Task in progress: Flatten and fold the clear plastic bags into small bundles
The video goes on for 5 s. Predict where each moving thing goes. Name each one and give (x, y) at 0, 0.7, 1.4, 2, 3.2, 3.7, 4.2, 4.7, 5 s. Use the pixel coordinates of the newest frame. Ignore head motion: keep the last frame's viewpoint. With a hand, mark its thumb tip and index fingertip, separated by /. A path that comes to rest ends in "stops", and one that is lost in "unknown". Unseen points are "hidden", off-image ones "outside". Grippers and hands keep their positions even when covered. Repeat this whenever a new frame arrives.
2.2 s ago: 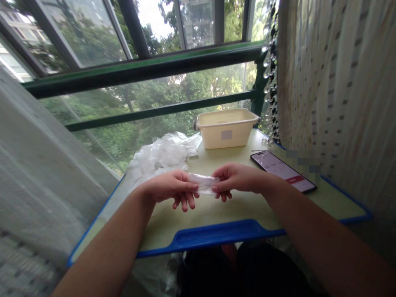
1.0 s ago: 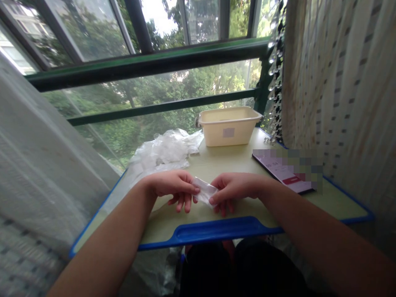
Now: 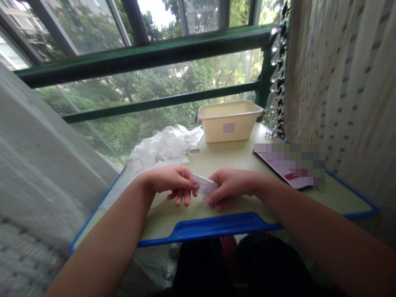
small folded clear plastic bag: (204, 186) (203, 174) (202, 175) (202, 174) (202, 175) (200, 169) (201, 168) (201, 165) (200, 164)
left hand: (199, 188)/(195, 198) (195, 167)/(197, 170) (196, 172)/(196, 174) (194, 170)/(194, 172) (194, 171)/(197, 171) (191, 165)/(193, 165) (192, 167)/(194, 166) (194, 165)/(195, 165) (197, 162)/(195, 164)
right hand: (210, 206)/(210, 204) (207, 189)/(206, 191) (207, 179)/(204, 180) (207, 187)/(207, 185) (209, 191)/(205, 189) (210, 186)/(210, 186) (208, 179)/(206, 180) (209, 176)/(207, 176) (207, 166)/(207, 175)

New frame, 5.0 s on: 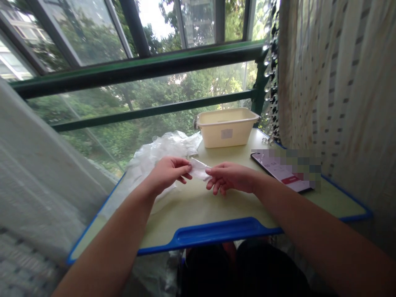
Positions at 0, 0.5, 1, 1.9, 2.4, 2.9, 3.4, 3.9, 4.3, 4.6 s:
small folded clear plastic bag: (199, 170) (204, 172) (204, 176) (202, 174) (205, 181) (206, 175) (208, 176) (209, 174) stops
left hand: (196, 168)/(195, 170) (198, 170)/(198, 171) (198, 176)/(199, 176) (197, 173)/(197, 168) (204, 183)/(210, 177) (206, 176)/(206, 175) (208, 176)/(208, 178) (209, 174)/(207, 176) (212, 177)/(211, 179) (211, 180)/(209, 182)
right hand: (206, 172)/(206, 181) (206, 178)/(208, 182) (209, 187)/(207, 188) (208, 182)/(206, 183) (205, 183)/(209, 173) (209, 177)/(207, 170) (206, 175)/(205, 171) (208, 168)/(210, 167) stops

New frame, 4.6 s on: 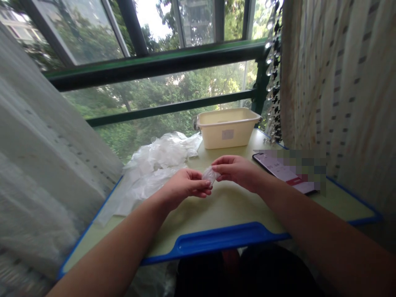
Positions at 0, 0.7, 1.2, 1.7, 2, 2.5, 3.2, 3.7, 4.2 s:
small folded clear plastic bag: (210, 175) (210, 179) (211, 186) (210, 184) (212, 182) (211, 180) (213, 175) (213, 176) (205, 190)
left hand: (213, 184)/(211, 185) (211, 189)/(210, 192) (212, 184)/(211, 185) (210, 177)/(210, 180) (212, 178)/(209, 180) (211, 175)/(208, 176) (213, 179)/(212, 180) (213, 183)/(210, 183) (204, 190)/(204, 193)
right hand: (212, 168)/(213, 166) (218, 178)/(218, 178) (214, 178)/(216, 184) (213, 180)/(212, 183) (212, 179)/(210, 181) (212, 176)/(209, 177) (210, 169)/(212, 170) (215, 166)/(214, 170) (201, 210)/(198, 180)

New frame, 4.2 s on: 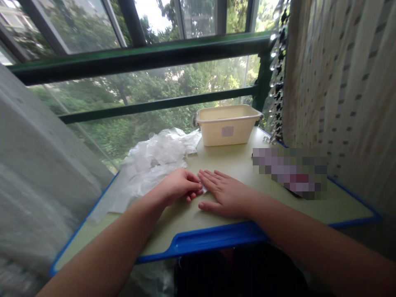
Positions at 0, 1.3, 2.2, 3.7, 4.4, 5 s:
small folded clear plastic bag: (204, 188) (207, 187) (214, 183) (206, 187) (206, 188) (205, 183)
left hand: (203, 189)/(203, 191) (212, 218)/(204, 185) (225, 190)/(210, 169) (202, 203)/(206, 197) (206, 201)/(206, 194) (198, 182)/(200, 186)
right hand: (200, 208)/(197, 177) (206, 212)/(202, 176) (214, 205)/(210, 170) (220, 190)/(215, 187) (215, 192)/(211, 188) (211, 188)/(206, 182)

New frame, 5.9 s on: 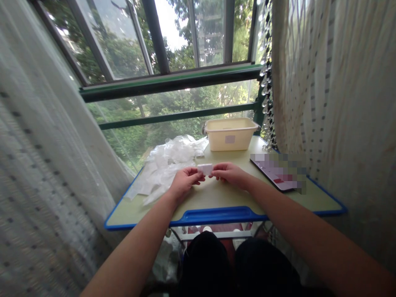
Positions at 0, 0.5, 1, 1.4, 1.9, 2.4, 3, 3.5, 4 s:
left hand: (205, 173)/(204, 173) (208, 179)/(205, 170) (208, 176)/(208, 173) (210, 177)/(210, 176) (211, 181)/(211, 180) (211, 178)/(212, 179) (210, 177)/(208, 184) (211, 178)/(210, 183) (207, 179)/(208, 186)
right hand: (212, 174)/(210, 175) (212, 173)/(210, 177) (211, 174)/(211, 179) (211, 171)/(206, 166) (210, 173)/(205, 170) (211, 172)/(205, 169) (209, 177)/(206, 171) (210, 178)/(206, 171) (214, 180)/(213, 180)

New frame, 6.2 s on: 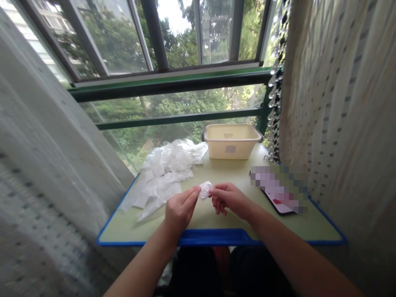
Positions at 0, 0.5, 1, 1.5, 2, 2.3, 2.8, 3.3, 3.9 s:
small folded clear plastic bag: (206, 189) (207, 181) (219, 161) hidden hidden hidden hidden hidden hidden
loose clear plastic bag: (161, 196) (161, 196) (161, 196) (161, 196) (161, 196) (161, 196) (161, 194) (199, 178) (207, 163)
left hand: (196, 199)/(201, 189) (204, 183)/(205, 185) (215, 160)/(214, 166) (211, 153)/(212, 160) (202, 171)/(201, 180) (196, 183)/(196, 188) (185, 185)/(188, 181) (193, 175)/(195, 170) (195, 160)/(196, 154)
right hand: (209, 191)/(211, 199) (211, 185)/(211, 191) (225, 162)/(226, 169) (230, 130)/(230, 133) (212, 168)/(209, 170) (200, 179)/(196, 173) (200, 184)/(195, 179) (204, 180)/(203, 169) (213, 167)/(210, 165)

